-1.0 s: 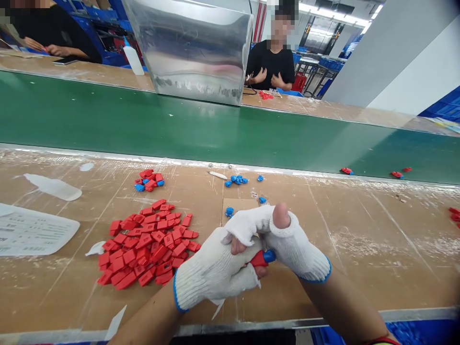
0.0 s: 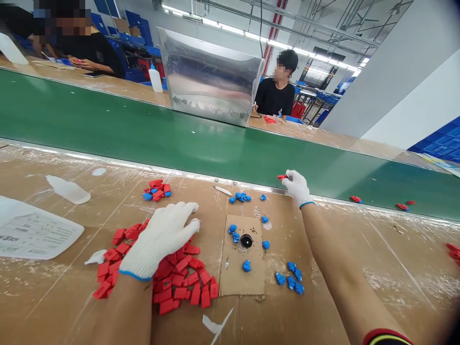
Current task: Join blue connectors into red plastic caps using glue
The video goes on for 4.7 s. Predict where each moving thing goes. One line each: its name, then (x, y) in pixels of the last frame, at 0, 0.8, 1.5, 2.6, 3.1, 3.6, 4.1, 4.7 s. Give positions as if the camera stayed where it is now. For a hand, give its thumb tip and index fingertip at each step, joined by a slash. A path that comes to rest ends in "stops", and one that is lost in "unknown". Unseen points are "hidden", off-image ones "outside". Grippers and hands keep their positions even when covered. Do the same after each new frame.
red cap with blue connector: (282, 177) (294, 198) stops
red plastic cap: hidden hidden (227, 268) (214, 210) (216, 210) (216, 209) (239, 228) (242, 234)
blue connector: hidden hidden (261, 230) (249, 240) (254, 239) (255, 235) (264, 227) (256, 233)
left hand: (197, 218)/(197, 213) (210, 262)/(208, 273) (217, 267)/(221, 274) (220, 212)/(223, 207) (218, 208)/(219, 212) (220, 210)/(220, 207) (247, 235)/(238, 224) (250, 242)/(239, 232)
right hand: (276, 176)/(277, 185) (293, 279)/(285, 285) (267, 231)/(260, 238) (253, 236)/(248, 243) (259, 235)/(251, 243) (257, 233)/(252, 239) (260, 235)/(259, 225) (253, 240)/(256, 234)

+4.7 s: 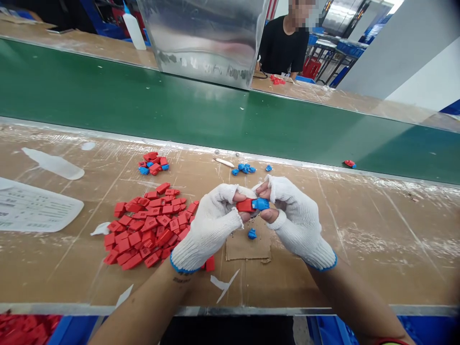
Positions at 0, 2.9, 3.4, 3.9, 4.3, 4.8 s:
red plastic cap: (245, 205) (310, 126) (339, 167) stops
blue connector: (260, 204) hidden (337, 168) stops
red plastic cap: hidden hidden hidden (190, 183) (201, 187) (229, 227)
blue connector: hidden hidden hidden (305, 238) (299, 219) (238, 240)
right hand: (257, 211)/(261, 204) (312, 140)/(302, 135) (324, 151)/(319, 143) (309, 236)/(305, 241) (304, 224)/(304, 225) (228, 239)/(237, 237)

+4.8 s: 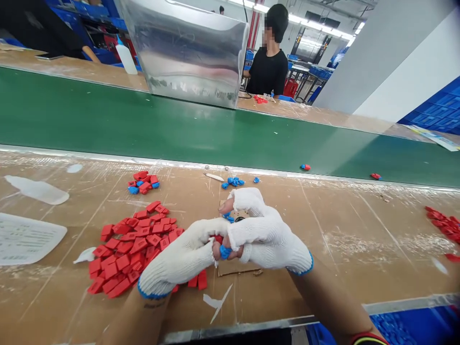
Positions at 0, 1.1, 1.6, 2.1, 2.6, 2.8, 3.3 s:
red plastic cap: (218, 241) (191, 202) (194, 191) (197, 193) (198, 194) (198, 194) (204, 196)
blue connector: (226, 252) (248, 214) (241, 221) (238, 223) (243, 220) (244, 221) (248, 215)
left hand: (234, 241)/(232, 255) (194, 192)/(203, 189) (201, 192)/(197, 195) (205, 195)/(200, 196) (203, 190)/(203, 198) (202, 190)/(203, 199) (206, 194)/(207, 198)
right hand: (217, 251)/(225, 249) (260, 214)/(256, 224) (254, 222)/(239, 220) (251, 224)/(239, 223) (255, 220)/(248, 218) (257, 221)/(250, 218) (251, 217)/(252, 214)

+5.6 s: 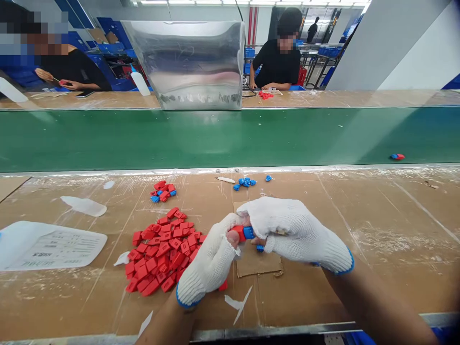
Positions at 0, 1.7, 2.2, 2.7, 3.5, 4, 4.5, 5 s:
red plastic cap: (238, 234) (351, 169) (327, 171) (307, 172) stops
blue connector: (248, 233) (362, 169) (328, 170) (301, 172) stops
red plastic cap: hidden hidden hidden hidden (197, 199) (213, 205) stops
blue connector: hidden hidden hidden hidden (284, 215) (277, 209) (258, 217) (253, 224)
left hand: (237, 230)/(241, 245) (161, 196)/(167, 212) (176, 213)/(179, 208) (172, 210)/(178, 206) (200, 204)/(199, 194) (214, 209)/(217, 203) (213, 209)/(218, 205) (213, 208)/(216, 206)
right hand: (250, 238)/(258, 248) (346, 150)/(322, 165) (299, 149)/(295, 147) (323, 157)/(319, 150) (288, 219)/(280, 221) (276, 212)/(276, 207) (266, 216)/(267, 226) (264, 222)/(250, 222)

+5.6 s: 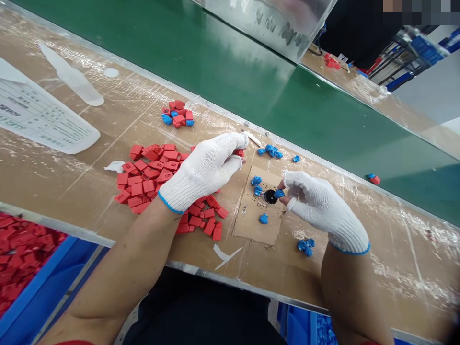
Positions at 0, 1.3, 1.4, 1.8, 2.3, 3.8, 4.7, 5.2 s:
red plastic cap: (239, 152) (280, 187) (282, 191) (284, 194) (281, 195) (293, 248) (285, 224) (434, 226)
blue connector: (279, 194) (330, 187) (327, 190) (308, 197) (301, 198) (325, 261) (296, 226) outside
left hand: (235, 158)/(247, 152) (287, 185)/(268, 183) (290, 186)/(268, 184) (289, 193)/(270, 187) (288, 210)/(263, 194) (295, 255)/(291, 258) (295, 223)/(285, 235) (275, 178)/(292, 201)
right hand: (285, 198)/(281, 189) (333, 195)/(350, 192) (328, 198)/(347, 201) (302, 207)/(328, 217) (297, 206)/(319, 217) (437, 222)/(305, 203) (423, 232)/(307, 207) (441, 222)/(403, 222)

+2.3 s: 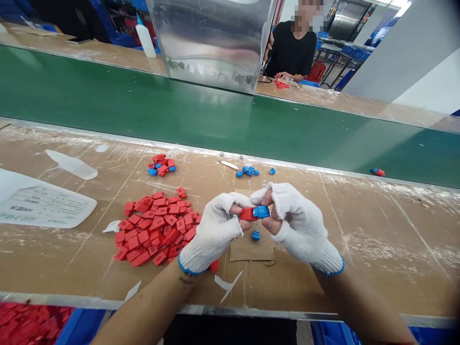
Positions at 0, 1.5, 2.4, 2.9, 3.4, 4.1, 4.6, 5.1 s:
red plastic cap: (247, 214) (276, 257) (260, 237) (326, 212) (359, 195) (370, 204) (368, 201) (293, 218)
blue connector: (261, 212) (292, 260) (270, 235) (342, 202) (374, 188) (382, 210) (381, 197) (306, 217)
left hand: (253, 225)/(235, 217) (279, 263)/(278, 267) (263, 234)/(267, 246) (227, 206)/(258, 216) (224, 193)/(243, 204) (229, 194)/(246, 207) (228, 193)/(244, 206) (252, 224)/(260, 226)
right hand: (260, 220)/(277, 224) (326, 209)/(261, 216) (303, 222)/(258, 221) (322, 210)/(316, 214) (396, 173)/(362, 195) (391, 173)/(357, 192) (416, 188)/(364, 172) (320, 207)/(297, 213)

